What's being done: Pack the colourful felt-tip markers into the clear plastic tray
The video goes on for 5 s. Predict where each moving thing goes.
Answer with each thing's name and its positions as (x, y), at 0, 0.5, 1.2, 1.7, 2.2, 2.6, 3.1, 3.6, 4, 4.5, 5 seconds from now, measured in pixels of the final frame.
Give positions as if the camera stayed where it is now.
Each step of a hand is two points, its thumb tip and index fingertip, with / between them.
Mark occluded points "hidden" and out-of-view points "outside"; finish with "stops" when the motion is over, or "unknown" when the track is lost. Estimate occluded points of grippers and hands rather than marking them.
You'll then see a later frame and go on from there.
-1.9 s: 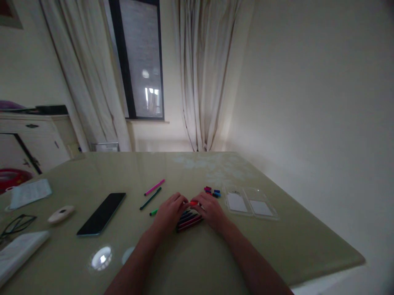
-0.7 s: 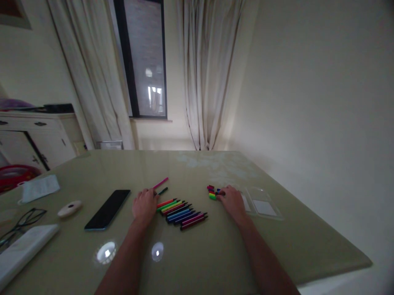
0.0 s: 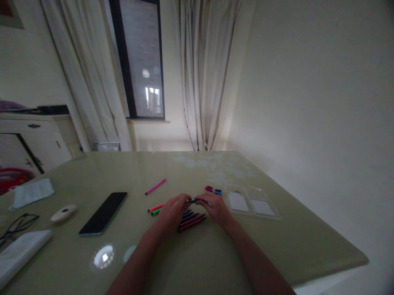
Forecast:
orange marker: (158, 207) (158, 207) (158, 207) (158, 207) (158, 207) (156, 206) (158, 207) (164, 200) (168, 196) hidden hidden
dark green marker: (190, 202) (167, 201) (164, 202) (161, 203) (161, 203) (155, 206) hidden hidden hidden hidden hidden
pink marker: (156, 187) (156, 187) (186, 193) (190, 201) (154, 193) (151, 205) (152, 204) (155, 193) (156, 194) (157, 191) (157, 188)
magenta marker: (192, 223) (192, 223) (192, 223) (192, 223) (192, 223) (195, 220) (187, 213) (181, 206) (185, 207) (185, 202) (183, 199)
bright green marker: (158, 212) (158, 212) (158, 212) (158, 212) (158, 212) (158, 211) (161, 210) (165, 202) (167, 198) hidden hidden
brown marker: (193, 225) (193, 225) (193, 225) (193, 225) (193, 225) (195, 223) (189, 216) (186, 207) (187, 208) (185, 205) (183, 202)
blue marker: (183, 219) (183, 219) (183, 219) (183, 219) (183, 219) (183, 215) (183, 210) (178, 202) (178, 203) (177, 199) hidden
dark green marker cap: (196, 201) (209, 193) hidden hidden (203, 193) stops
pink marker cap: (164, 181) (164, 181) (197, 191) (196, 201) (222, 187) (221, 188) hidden hidden hidden hidden hidden
left hand: (186, 202)/(189, 200) (165, 194)/(166, 197) (175, 194)/(179, 193) (191, 202)/(193, 204) (156, 192)/(156, 194) (190, 209)/(181, 194) (193, 215)/(177, 196) (187, 210)/(175, 188) (183, 202)/(170, 192) (180, 199)/(171, 188) (178, 196)/(173, 185)
right hand: (200, 198)/(196, 197) (208, 191)/(205, 191) (197, 196)/(195, 188) (194, 200)/(191, 202) (222, 185)/(221, 186) (222, 189)/(218, 187) (225, 191)/(221, 191) (223, 193)/(218, 193) (219, 192)/(214, 190) (201, 195)/(201, 185) (208, 187)/(206, 178)

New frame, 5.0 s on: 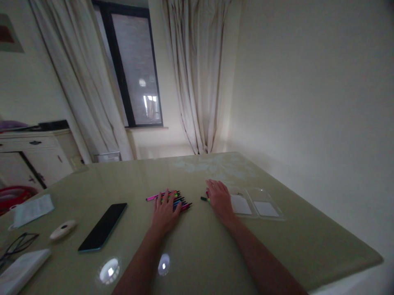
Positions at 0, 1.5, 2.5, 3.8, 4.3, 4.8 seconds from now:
magenta marker: (184, 206) (183, 210) (183, 204) (195, 221) (191, 234) (191, 234)
brown marker: (184, 209) (176, 219) stops
magenta marker cap: hidden (200, 196) (199, 198) (205, 218) hidden hidden
left hand: (179, 203)/(173, 192) (181, 209)/(182, 210) (180, 205)/(182, 205) (195, 220)/(194, 223) (173, 203)/(175, 203) (162, 199)/(164, 201)
right hand: (209, 191)/(206, 182) (201, 197)/(200, 197) (199, 198)/(198, 198) (208, 189)/(206, 192) (210, 207)/(209, 207) (208, 207)/(207, 207)

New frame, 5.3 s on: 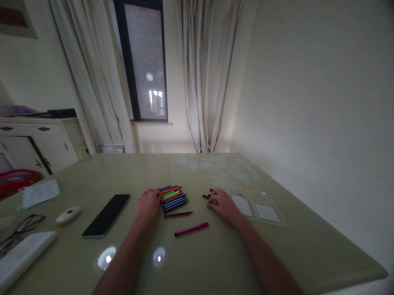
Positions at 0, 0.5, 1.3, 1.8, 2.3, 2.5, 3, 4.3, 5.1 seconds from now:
bright green marker: (171, 194) (186, 192) (192, 202) (195, 218) (192, 227) stops
yellow marker: (172, 197) (172, 197) (172, 197) (172, 197) (172, 197) (172, 197) (173, 196) (196, 205) (189, 222)
bright green marker cap: (211, 204) (205, 195) (201, 201) (204, 217) hidden hidden hidden hidden hidden
yellow marker cap: (211, 202) (211, 202) (211, 202) (211, 202) (211, 201) (210, 200) (205, 196) (204, 200) hidden
left hand: (161, 194)/(161, 197) (178, 193)/(181, 192) (190, 203)/(192, 202) (195, 219)/(193, 220) (191, 211)/(190, 213) (168, 193)/(171, 195) (167, 195)/(170, 195) (190, 209)/(190, 211) (177, 208)/(178, 206)
right hand: (208, 205)/(208, 204) (206, 195)/(205, 195) (201, 199)/(199, 201) (215, 187)/(213, 190) (211, 200)/(212, 201) (210, 200)/(211, 201) (204, 197)/(206, 198) (206, 190)/(203, 193) (207, 200)/(205, 201)

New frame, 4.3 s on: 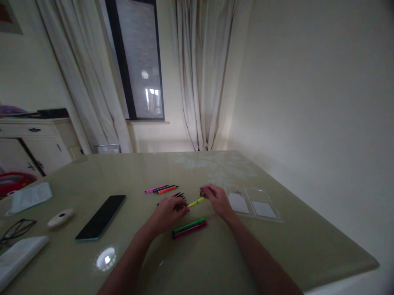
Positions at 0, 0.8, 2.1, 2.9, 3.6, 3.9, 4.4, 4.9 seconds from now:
dark green marker: (164, 188) (164, 188) (187, 193) (191, 202) (186, 217) stops
yellow marker: (193, 204) (186, 222) stops
brown marker: (177, 214) (177, 214) (177, 214) (178, 207) (178, 202) (179, 202) (185, 196) (187, 198)
dark green marker cap: hidden (203, 198) (202, 190) (200, 200) hidden hidden hidden hidden
brown marker cap: (209, 189) (209, 189) (209, 189) (209, 189) (209, 189) (210, 189) (200, 192) (196, 196)
left hand: (187, 208)/(187, 210) (174, 207)/(175, 206) (179, 195)/(181, 193) (184, 200)/(184, 205) (173, 205)/(174, 205) (175, 203)/(176, 203) (180, 198)/(184, 196) (183, 199)/(187, 198)
right hand: (203, 189)/(200, 192) (204, 199)/(202, 199) (203, 191)/(200, 190) (200, 199)/(199, 199) (214, 187)/(211, 188) (213, 189)/(211, 190) (201, 193)/(200, 193) (199, 195)/(196, 194)

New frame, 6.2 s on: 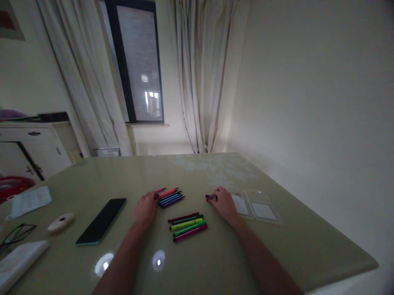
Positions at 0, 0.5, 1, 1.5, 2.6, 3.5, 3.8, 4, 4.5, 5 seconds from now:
red marker: (169, 195) (168, 190) (187, 196) (191, 201) (186, 213) stops
dark purple marker: (172, 202) (172, 202) hidden hidden (177, 202) (190, 202) (188, 204) (187, 208) (183, 207) (183, 207)
orange marker cap: (218, 204) (218, 204) (218, 204) (218, 204) (218, 204) (218, 204) (218, 204) (218, 204) (213, 203) (206, 197)
red marker cap: (209, 200) (207, 196) (201, 195) (200, 201) hidden hidden hidden hidden hidden hidden
dark purple marker cap: (208, 196) hidden hidden hidden (203, 196) (199, 200) (196, 203) hidden hidden hidden
left hand: (156, 198)/(159, 197) (163, 191)/(164, 190) (179, 196)/(181, 194) (184, 199)/(184, 198) (172, 204)/(172, 204) (183, 203)/(185, 203) (181, 205)/(182, 205) (179, 206)/(179, 208) (166, 199)/(168, 199) (156, 197)/(158, 197)
right hand: (210, 199)/(210, 200) (207, 197)/(206, 197) (202, 196)/(201, 196) (199, 200)/(198, 200) (205, 198)/(203, 198) (200, 199)/(198, 198) (207, 191)/(204, 192) (218, 193)/(217, 194) (212, 202)/(212, 201) (206, 198)/(205, 198)

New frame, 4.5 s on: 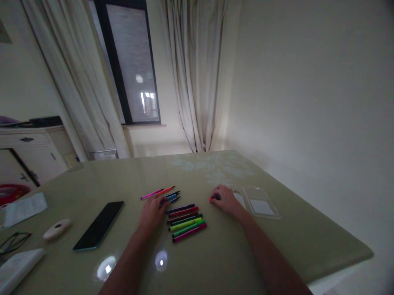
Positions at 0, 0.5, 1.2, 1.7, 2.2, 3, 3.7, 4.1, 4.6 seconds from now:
orange marker: (165, 191) (163, 195) (187, 198) (188, 204) (184, 210) stops
light blue marker: (171, 197) (171, 197) (171, 197) (171, 197) (171, 197) (163, 202) (180, 198) (186, 201) (187, 202)
orange marker cap: (212, 201) (205, 196) (201, 196) (198, 202) hidden hidden hidden hidden hidden
light blue marker cap: (218, 197) (218, 197) (218, 197) (218, 197) (218, 197) (207, 190) (201, 194) (197, 199) (197, 200)
left hand: (165, 200)/(167, 200) (155, 198)/(156, 198) (178, 199)/(182, 198) (185, 203)/(187, 203) (176, 203)/(177, 205) (155, 202)/(158, 203) (174, 199)/(176, 200) (180, 202)/(182, 202) (184, 203)/(185, 203)
right hand: (211, 200)/(211, 199) (205, 197)/(204, 196) (200, 197)/(200, 197) (198, 201)/(198, 202) (219, 187)/(218, 188) (207, 192)/(207, 192) (202, 194)/(201, 194) (198, 198)/(197, 198) (199, 198)/(198, 198)

